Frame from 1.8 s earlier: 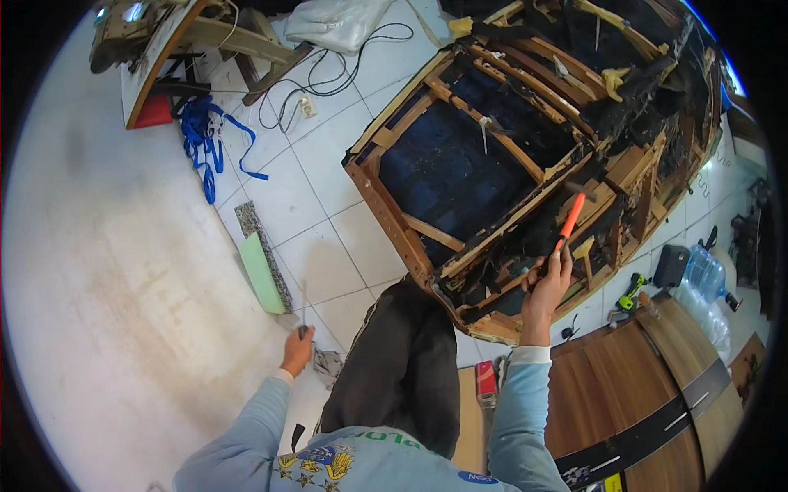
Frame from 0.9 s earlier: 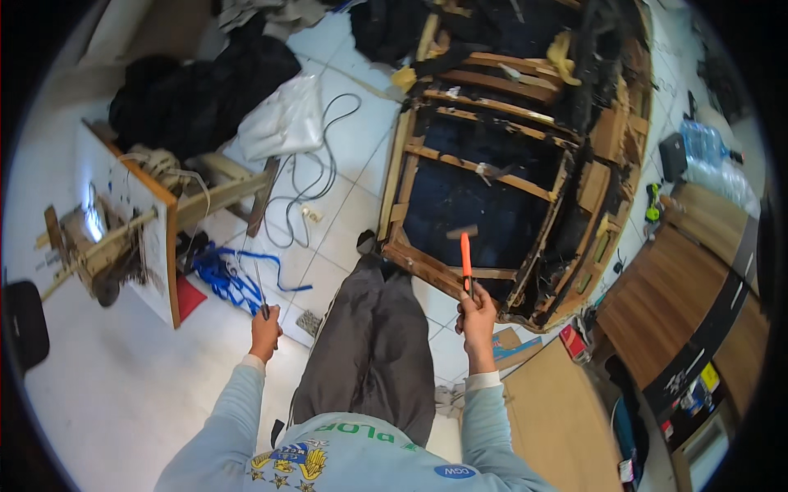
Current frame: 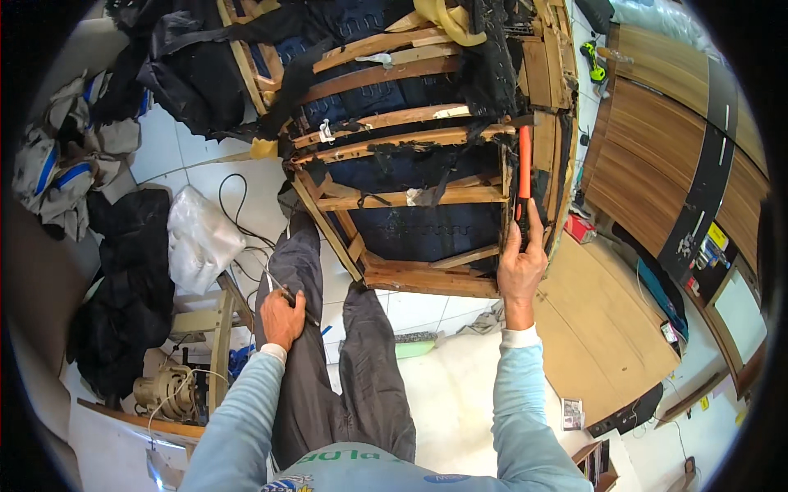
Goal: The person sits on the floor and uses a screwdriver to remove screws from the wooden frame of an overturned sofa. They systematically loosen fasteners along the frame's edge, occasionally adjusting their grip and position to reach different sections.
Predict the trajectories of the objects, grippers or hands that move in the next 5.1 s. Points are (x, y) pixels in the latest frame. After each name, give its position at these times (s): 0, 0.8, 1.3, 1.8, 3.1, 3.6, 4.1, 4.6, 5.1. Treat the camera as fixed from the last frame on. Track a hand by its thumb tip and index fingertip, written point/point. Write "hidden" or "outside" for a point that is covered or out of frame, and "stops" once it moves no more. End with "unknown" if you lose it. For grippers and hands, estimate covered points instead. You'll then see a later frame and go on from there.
orange-handled hammer: (524, 162) (536, 154) (520, 152) (513, 150) (404, 347) (323, 330) (318, 288) (310, 281) (303, 275)
black-handled screwdriver: (270, 288) (266, 278) (266, 282) (263, 279) (370, 347) (298, 323) hidden hidden hidden
left hand: (301, 293)/(288, 295) (296, 284)/(279, 282) (296, 285)/(279, 282) (293, 285)/(276, 283) (264, 409)/(245, 394) (182, 401)/(174, 391) (400, 146)/(428, 126) (494, 119)/(501, 101) (427, 136)/(458, 109)
right hand: (515, 226)/(532, 200) (529, 220)/(543, 191) (532, 218)/(538, 184) (523, 217)/(528, 184) (357, 366)/(370, 351) (282, 328)/(286, 330) (286, 260)/(286, 258) (277, 237)/(275, 235) (276, 243)/(273, 242)

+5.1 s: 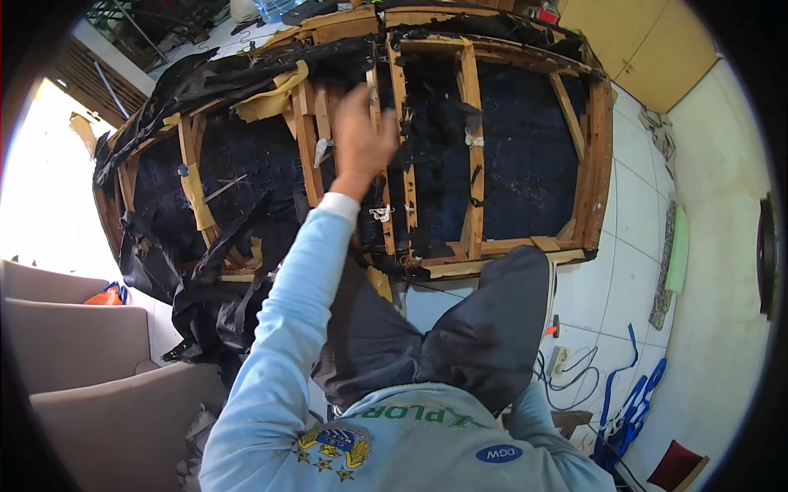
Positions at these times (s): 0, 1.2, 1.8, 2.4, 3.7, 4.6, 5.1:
black-handled screwdriver: hidden (581, 298) (495, 190) (477, 181) (490, 178) (494, 157) (374, 57)
left hand: (393, 113)/(363, 83) (475, 149)/(465, 141) (415, 138)/(392, 106) (422, 138)/(398, 112) (429, 139)/(415, 123) (427, 135)/(417, 120) (421, 133)/(410, 112)
right hand: (510, 342)/(509, 345) (582, 311)/(581, 309) (501, 210)/(503, 193) (478, 200)/(476, 192) (485, 185)/(496, 185) (501, 168)/(504, 166) (346, 65)/(340, 70)

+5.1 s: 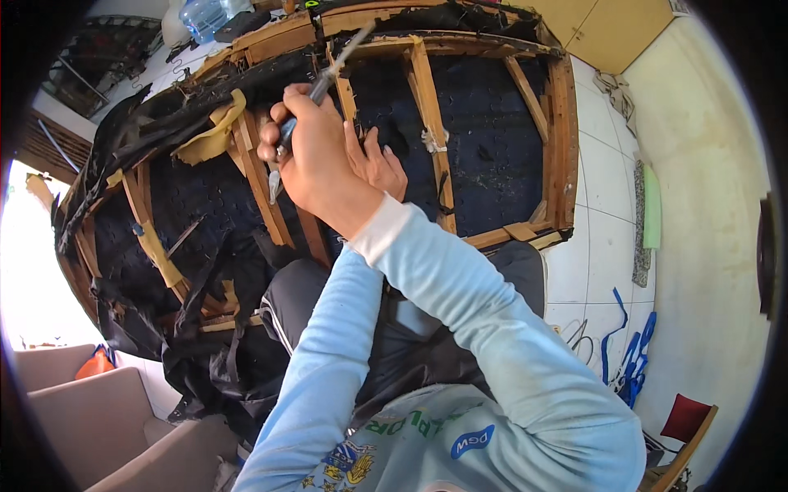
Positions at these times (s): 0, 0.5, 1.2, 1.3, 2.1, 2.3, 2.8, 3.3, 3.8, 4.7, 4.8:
black-handled screwdriver: (327, 76) (517, 228) (490, 244) (473, 253) (463, 250) (503, 219) (511, 220) (509, 220) (505, 221) stops
thin black fabric strip: (442, 192) (442, 192) (441, 211) (441, 210) (440, 209) (441, 209) (442, 209) (424, 204) (445, 233) (419, 201) (421, 219)
left hand: (386, 147)/(372, 126) (407, 154)/(399, 138) (432, 214)/(422, 223) (432, 213)/(421, 223) (424, 201)/(423, 186) (444, 211)/(444, 189) (432, 206)/(434, 223) (411, 197)/(414, 204) (445, 283)/(447, 305) (441, 221)/(442, 242) (458, 270)/(450, 283)
right hand: (296, 91)/(291, 96) (521, 242)/(518, 241) (498, 254)/(492, 252) (485, 259)/(475, 262) (471, 254)/(457, 252) (505, 235)/(491, 227) (516, 229)/(500, 227) (514, 229)/(499, 228) (509, 230)/(495, 228) (495, 225)/(485, 227) (497, 226)/(487, 227)

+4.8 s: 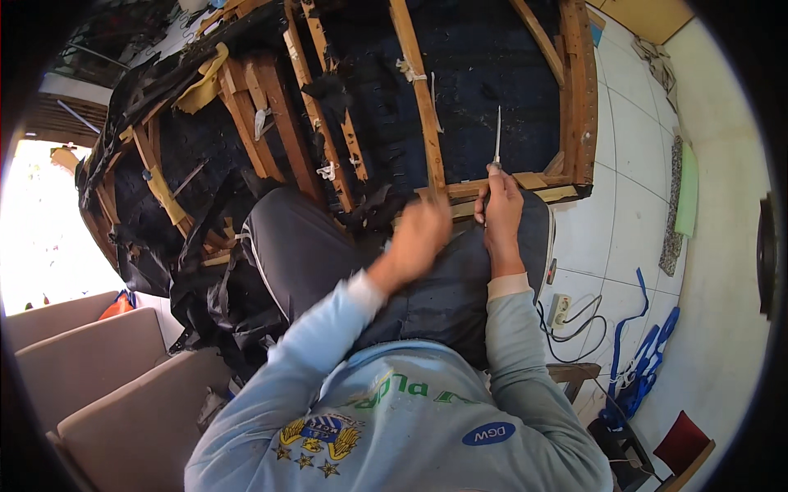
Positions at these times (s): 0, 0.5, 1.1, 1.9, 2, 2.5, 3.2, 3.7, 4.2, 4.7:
black-handled screwdriver: (497, 159) (488, 158) (487, 159) (487, 160) (486, 158) (488, 158) (472, 154) (434, 148) (432, 138) (368, 31)
thin black fabric strip: (414, 157) (422, 245) stops
white fabric scrap: (408, 71) (408, 71) (408, 71) (409, 80) (409, 76) (410, 179) hidden hidden hidden hidden
left hand: (440, 209)/(432, 223) (438, 139)/(423, 135) (423, 117)/(411, 114) (404, 81)/(406, 92) (397, 73)/(407, 80) (426, 194)/(414, 176) (353, 92)/(337, 92) (391, 168)/(382, 135) (354, 32)/(311, 9) outside
right hand: (492, 166)/(483, 168) (488, 167)/(478, 169) (484, 168)/(477, 175) (481, 168)/(477, 172) (481, 167)/(476, 171) (484, 168)/(477, 173) (466, 165)/(466, 164) (433, 172)/(436, 158) (429, 160)/(434, 145) (375, 48)/(384, 31)

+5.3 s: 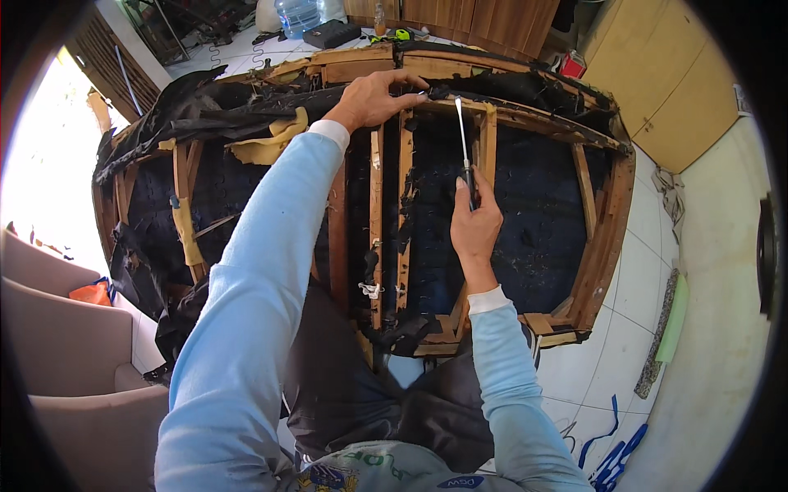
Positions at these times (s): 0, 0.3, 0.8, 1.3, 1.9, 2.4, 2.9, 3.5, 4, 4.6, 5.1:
black-handled screwdriver: (467, 162) (462, 163) (462, 161) (467, 158) (453, 143) (477, 146) (467, 159) (443, 154) (429, 160) (428, 155) (450, 152)
left hand: (424, 98)/(422, 86) (422, 101)/(416, 85) (424, 101)/(416, 85) (424, 100)/(415, 84) (430, 108)/(411, 82) (441, 95)/(422, 79) (382, 50)/(375, 47) (421, 96)/(402, 82) (420, 96)/(402, 80) (419, 98)/(401, 81) (412, 92)/(400, 81)
right hand: (463, 181)/(473, 169) (457, 182)/(467, 170) (456, 178)/(469, 165) (465, 167)/(467, 172) (471, 156)/(457, 151) (477, 157)/(480, 145) (465, 181)/(476, 155) (443, 177)/(453, 155) (421, 183)/(435, 164) (421, 180)/(435, 161) (453, 163)/(460, 174)

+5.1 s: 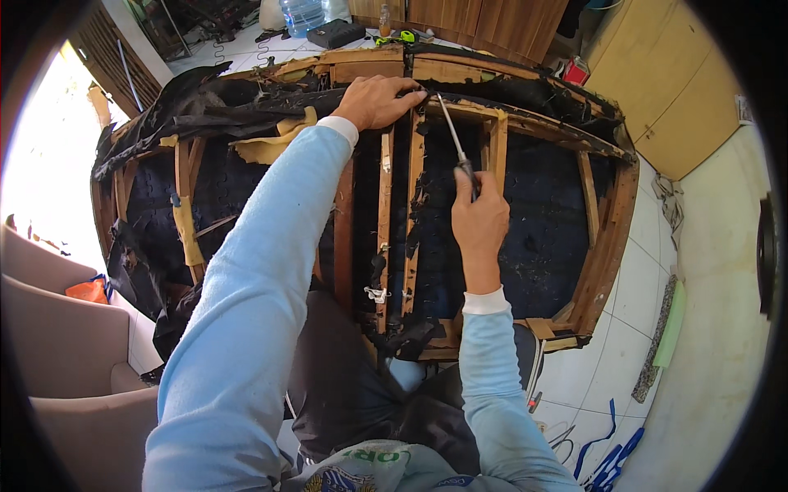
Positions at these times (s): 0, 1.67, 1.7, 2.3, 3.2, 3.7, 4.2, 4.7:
right hand: (465, 169)/(470, 180) (467, 195)/(474, 169) (467, 194)/(474, 169) (465, 196)/(471, 169) (461, 184)/(470, 164) (471, 173)/(461, 180) (467, 178)/(474, 164) (466, 168)/(472, 155)

